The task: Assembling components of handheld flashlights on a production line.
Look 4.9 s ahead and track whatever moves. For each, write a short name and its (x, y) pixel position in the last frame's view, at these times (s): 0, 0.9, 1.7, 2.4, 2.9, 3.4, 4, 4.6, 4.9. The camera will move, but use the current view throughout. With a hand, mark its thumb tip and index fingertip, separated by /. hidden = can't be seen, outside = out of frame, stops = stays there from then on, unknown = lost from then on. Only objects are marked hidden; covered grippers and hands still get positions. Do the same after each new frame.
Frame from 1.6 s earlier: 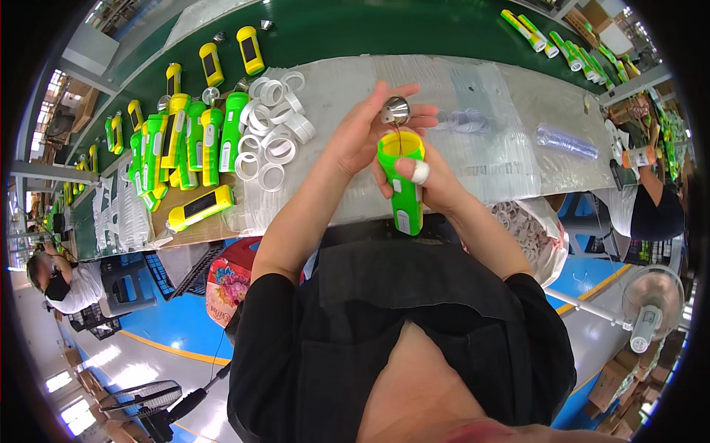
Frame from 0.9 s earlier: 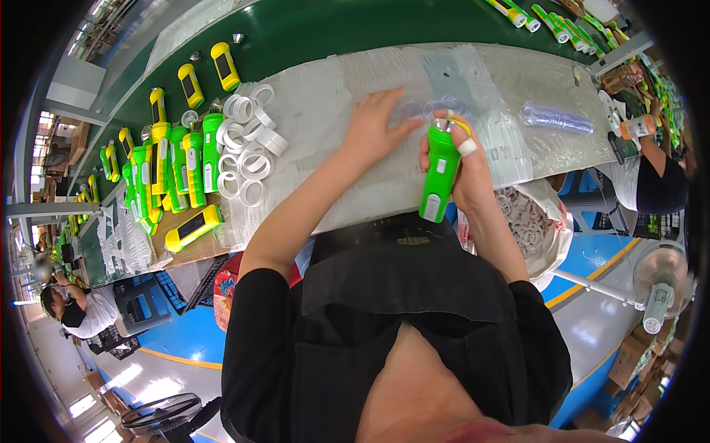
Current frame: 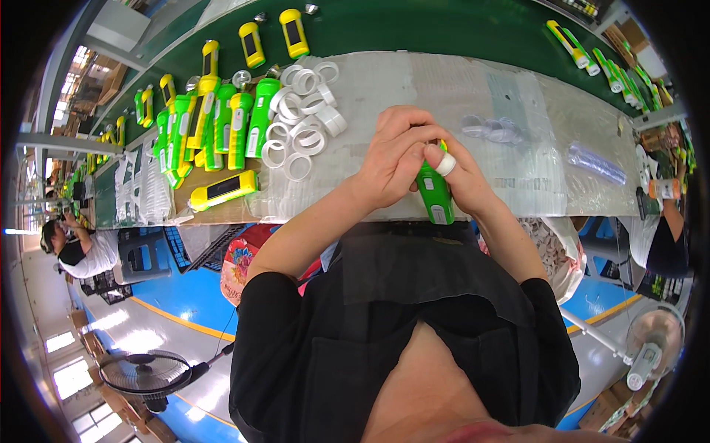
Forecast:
green and yellow flashlight: (434, 186) (445, 118) (443, 114) (450, 126) (455, 128) (451, 130) (455, 84) (557, 37) (587, 60)
yellow and green solar flashlight: (294, 33) (294, 33) (294, 33) (294, 33) (294, 33) (294, 33) (294, 33) (338, 17) (449, 85)
white plastic ring: hidden hidden (353, 80) (428, 86) (459, 93) (463, 84) (482, 83) (561, 77) (599, 78)
left hand: (422, 147)/(441, 130) (363, 103)/(364, 82) (374, 97)/(362, 85) (426, 116)/(428, 89) (463, 124)/(450, 92) (465, 113)/(453, 84) (452, 121)/(458, 81) (357, 44)/(354, 30) (432, 142)/(445, 114)
right hand: (427, 144)/(408, 132) (433, 95)/(424, 77) (415, 93)/(411, 72) (440, 103)/(441, 59) (474, 117)/(463, 84) (462, 111)/(464, 73) (469, 74)/(469, 61) (544, 40)/(551, 37) (454, 56)/(441, 65)

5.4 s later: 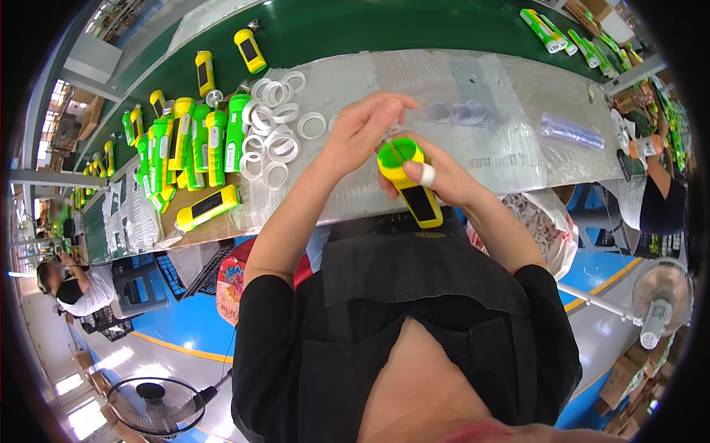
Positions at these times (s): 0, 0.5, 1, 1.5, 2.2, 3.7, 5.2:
yellow and green solar flashlight: (412, 183) (455, 173) (480, 172) (415, 184) (384, 163) (414, 139) (401, 99)
white plastic ring: (338, 124) (338, 124) (338, 124) (338, 124) (338, 124) (338, 124) (347, 98)
left hand: (398, 108)/(414, 106) (431, 115)/(440, 99) (436, 118)/(437, 91) (402, 146)/(420, 127) (381, 134)/(396, 114) (412, 159)/(416, 122) (352, 119)/(352, 89)
right hand: (407, 162)/(379, 151) (453, 129)/(437, 118) (471, 133)/(453, 122) (405, 142)/(388, 137) (377, 131)/(364, 122) (405, 143)/(381, 122) (387, 86)/(386, 66)

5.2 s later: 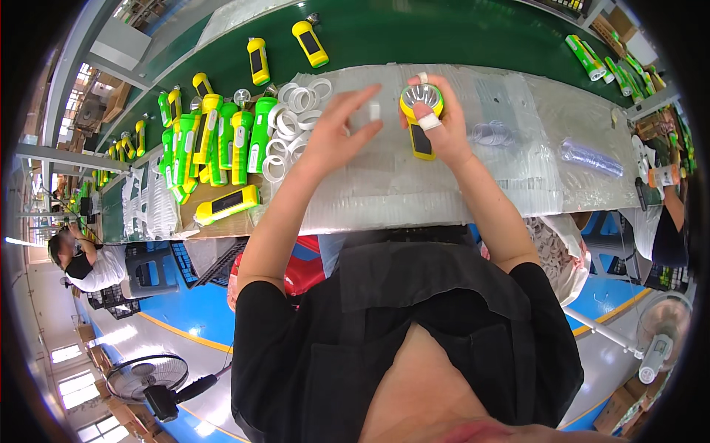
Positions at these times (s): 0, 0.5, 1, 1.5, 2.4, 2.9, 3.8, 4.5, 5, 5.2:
yellow and green solar flashlight: (422, 122) (424, 124) (431, 127) (434, 130) (434, 128) (445, 170) (596, 66) stops
yellow and green solar flashlight: (309, 43) (309, 43) (309, 43) (309, 43) (309, 43) (309, 43) (404, 53) (435, 198) (484, 191) (502, 195)
white plastic ring: (372, 112) (412, 85) (438, 97) (445, 89) (451, 90) (490, 150) (608, 83) stops
left hand: (376, 131)/(377, 101) (416, 115)/(415, 93) (442, 127)/(436, 98) (454, 117)/(441, 90) (457, 121)/(446, 91) (448, 183)/(462, 139) (412, 101)/(415, 77) (420, 120)/(434, 125) (462, 132)/(460, 109) (464, 138)/(461, 111)
right hand: (412, 103)/(412, 82) (418, 98)/(411, 73) (449, 111)/(440, 81) (433, 102)/(464, 79) (444, 97)/(460, 77) (468, 117)/(455, 86) (459, 48)/(454, 55) (436, 158)/(410, 153) (497, 144)/(477, 133) (513, 152)/(491, 140)

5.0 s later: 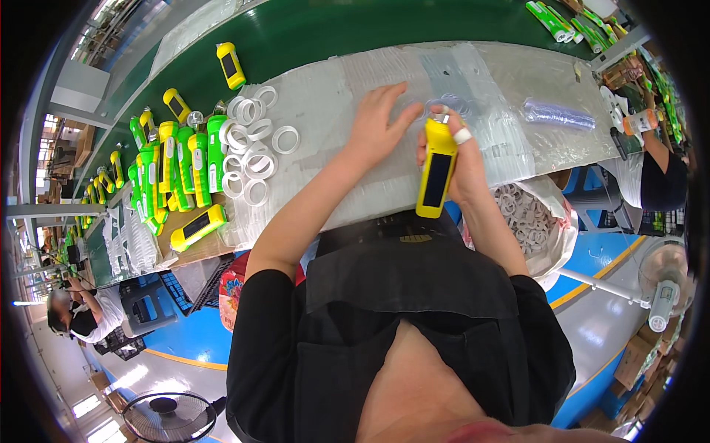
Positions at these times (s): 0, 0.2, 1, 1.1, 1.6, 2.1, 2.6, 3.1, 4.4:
yellow and green solar flashlight: (437, 167) (458, 167) (345, 181) (339, 180) (332, 116) (339, 116) (342, 122) (342, 117) (347, 121)
white plastic ring: (285, 140) (285, 140) (285, 140) (285, 140) (288, 138) (316, 52) (364, 62) (301, 61) (329, 85)
left hand: (414, 111)/(409, 88) (419, 118)/(412, 91) (341, 139)/(359, 121) (338, 139)/(352, 123) (304, 139)/(299, 105) (324, 59)/(308, 51) (372, 72)/(351, 61) (309, 67)/(306, 64) (343, 116)/(334, 87)
right hand: (451, 116)/(429, 109) (468, 122)/(445, 113) (347, 132)/(336, 133) (343, 129)/(331, 133) (335, 91)/(327, 77) (332, 99)/(325, 82) (335, 101)/(322, 85) (337, 97)/(326, 77) (344, 94)/(333, 75)

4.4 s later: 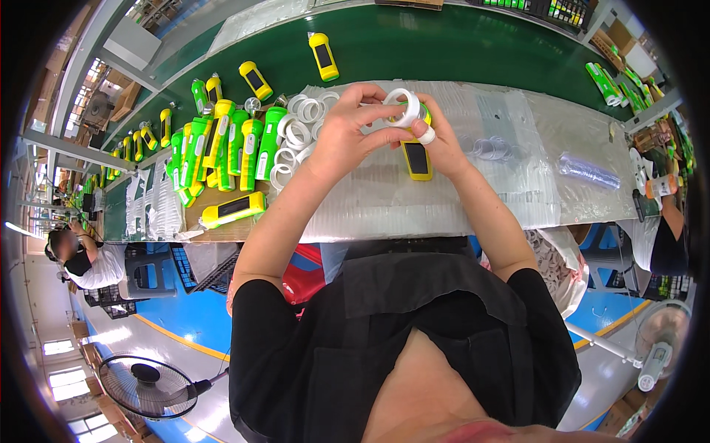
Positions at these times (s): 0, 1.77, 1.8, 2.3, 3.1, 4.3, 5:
yellow and green solar flashlight: (415, 144) (433, 152) (432, 151) (430, 142) (419, 108) (590, 75) (590, 75)
yellow and green solar flashlight: (323, 56) (323, 56) (323, 56) (323, 56) (323, 56) (461, 114) (524, 149)
white plastic ring: (402, 107) (445, 117) (446, 115) (436, 110) (413, 101) (601, 89) (601, 89)
left hand: (404, 138)/(402, 110) (448, 139)/(434, 110) (449, 138)/(435, 110) (436, 139)/(429, 104) (438, 105)/(423, 55) (438, 162)/(448, 134) (494, 162)/(494, 136)
right hand: (410, 118)/(399, 98) (441, 124)/(457, 100) (441, 122)/(462, 100) (438, 137)/(440, 109) (417, 141)/(410, 113) (452, 95)/(439, 96) (509, 153)/(522, 140)

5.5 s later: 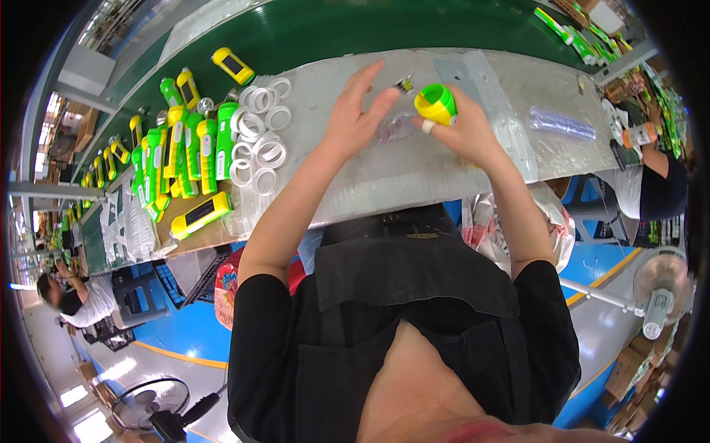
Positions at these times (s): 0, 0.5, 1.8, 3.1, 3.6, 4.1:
yellow and green solar flashlight: (443, 113) (370, 202) (372, 205) (334, 144) (337, 148) (348, 144)
white plastic ring: hidden hidden hidden (271, 119) (302, 120) (341, 111)
left hand: (396, 96)/(385, 68) (349, 179)/(366, 151) (340, 182)/(355, 157) (284, 136)/(268, 115) (318, 151)/(308, 120) (357, 142)/(338, 107)
right hand: (418, 118)/(434, 93) (343, 189)/(340, 163) (345, 182)/(334, 172) (311, 134)/(302, 113) (314, 128)/(302, 99) (366, 126)/(342, 99)

